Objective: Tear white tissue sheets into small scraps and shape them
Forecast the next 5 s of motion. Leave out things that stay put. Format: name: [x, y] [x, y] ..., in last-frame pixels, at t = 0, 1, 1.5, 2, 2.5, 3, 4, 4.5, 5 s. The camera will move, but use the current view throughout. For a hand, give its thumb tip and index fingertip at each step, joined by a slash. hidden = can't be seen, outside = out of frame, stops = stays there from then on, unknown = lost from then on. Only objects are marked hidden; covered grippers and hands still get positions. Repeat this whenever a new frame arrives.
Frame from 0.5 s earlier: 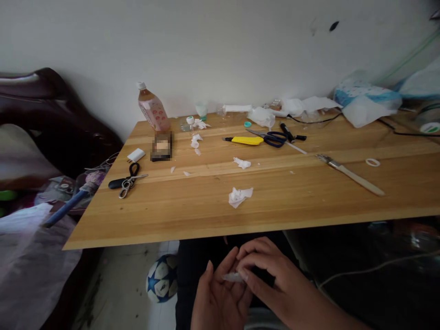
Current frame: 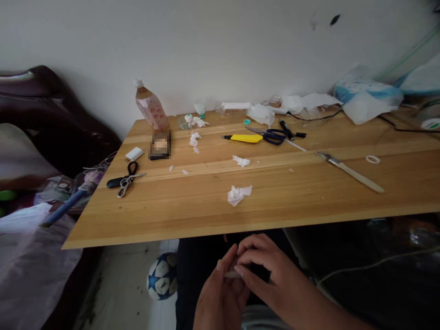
small white tissue scrap: [232, 274] [232, 277] [233, 271] [235, 273] [236, 273] [233, 269] [217, 217] [210, 154] [212, 156]
left hand: [221, 258]/[236, 247] [220, 259]/[234, 249] [227, 267]/[227, 267] [230, 264]/[229, 272] [236, 265]/[233, 272] [228, 261]/[228, 269] [219, 211]/[214, 213] [206, 150]/[211, 148] [206, 153]/[214, 153]
right hand: [238, 267]/[234, 276] [237, 271]/[236, 279] [234, 265]/[237, 275] [238, 256]/[237, 272] [235, 269]/[239, 279] [237, 263]/[235, 273] [247, 210]/[238, 219] [298, 101]/[287, 118] [294, 110]/[291, 109]

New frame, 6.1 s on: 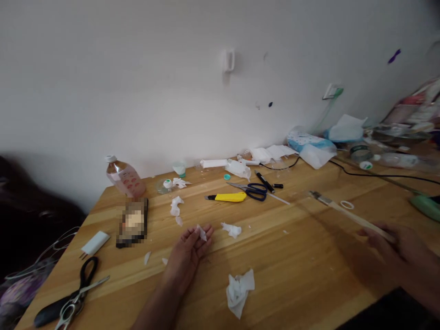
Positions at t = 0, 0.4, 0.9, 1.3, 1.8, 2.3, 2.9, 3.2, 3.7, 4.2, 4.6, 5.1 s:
small white tissue scrap: [201, 233] [194, 231] [204, 231] [207, 231] [207, 230] [210, 229] [207, 235] [208, 235] [207, 234] [206, 234] [210, 238] [210, 239]
wooden-handled paintbrush: [352, 216] [229, 193] [250, 226] [249, 227] [249, 238] [251, 225] [249, 234] [248, 235] [246, 235] [247, 225] [248, 218] [247, 223]
left hand: [200, 229]/[200, 228] [191, 227]/[191, 227] [191, 233]/[202, 225] [193, 230]/[205, 225] [192, 229]/[206, 224] [191, 229]/[205, 225] [203, 235]/[203, 224] [205, 236]/[204, 225] [204, 236]/[203, 224] [204, 236]/[202, 224] [212, 236]/[207, 225] [211, 238]/[207, 226]
right hand: [364, 233]/[368, 231] [243, 198]/[238, 192] [247, 199]/[248, 209] [249, 220]/[240, 221] [243, 236]/[234, 233] [254, 220]/[241, 219] [248, 233]/[236, 230] [247, 233]/[235, 231] [244, 233]/[229, 230] unknown

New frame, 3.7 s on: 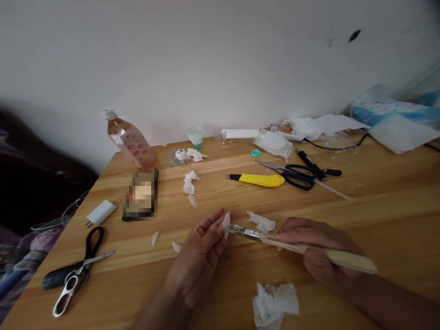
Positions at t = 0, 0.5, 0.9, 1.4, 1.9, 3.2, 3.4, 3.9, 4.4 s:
wooden-handled paintbrush: [301, 248] [297, 227] [295, 215] [296, 223] [299, 222] [295, 228] [295, 226] [297, 224] [305, 218]
left hand: [224, 226]/[221, 209] [223, 226]/[220, 209] [235, 229]/[227, 211] [234, 231]/[226, 213] [234, 230]/[227, 213] [234, 231]/[225, 213] [236, 232]/[226, 213] [233, 231]/[225, 213] [231, 227]/[221, 211]

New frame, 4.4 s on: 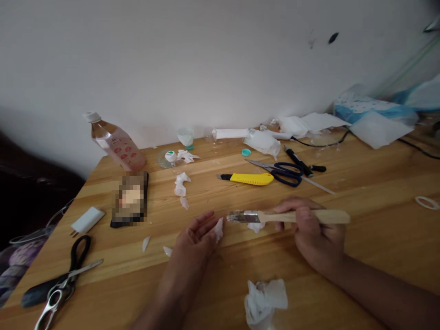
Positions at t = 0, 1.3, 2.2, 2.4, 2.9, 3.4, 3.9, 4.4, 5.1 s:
small white tissue scrap: [219, 229] [203, 305] [201, 293] stops
wooden-handled paintbrush: [289, 216] [400, 227] stops
large crumpled white tissue: [265, 302] [265, 302] outside outside outside outside outside outside [159, 292]
left hand: [222, 228]/[213, 212] [201, 300]/[202, 277] outside/[277, 316] outside outside outside outside outside outside/[136, 301]
right hand: [297, 205]/[279, 211] outside/[430, 248] outside outside outside outside outside outside outside

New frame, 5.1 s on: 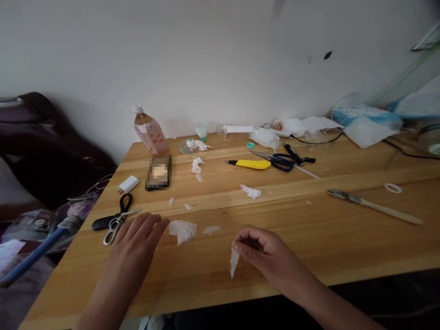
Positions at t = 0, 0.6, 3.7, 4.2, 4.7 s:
narrow white tissue strip: [234, 260] [231, 262] hidden hidden [185, 270]
left hand: [155, 235]/[171, 224] [239, 262]/[239, 268] [172, 206]/[176, 215] unknown
right hand: [232, 243]/[235, 250] [231, 253]/[234, 264] [233, 227]/[222, 217] [236, 227]/[223, 217] [199, 290]/[195, 269]

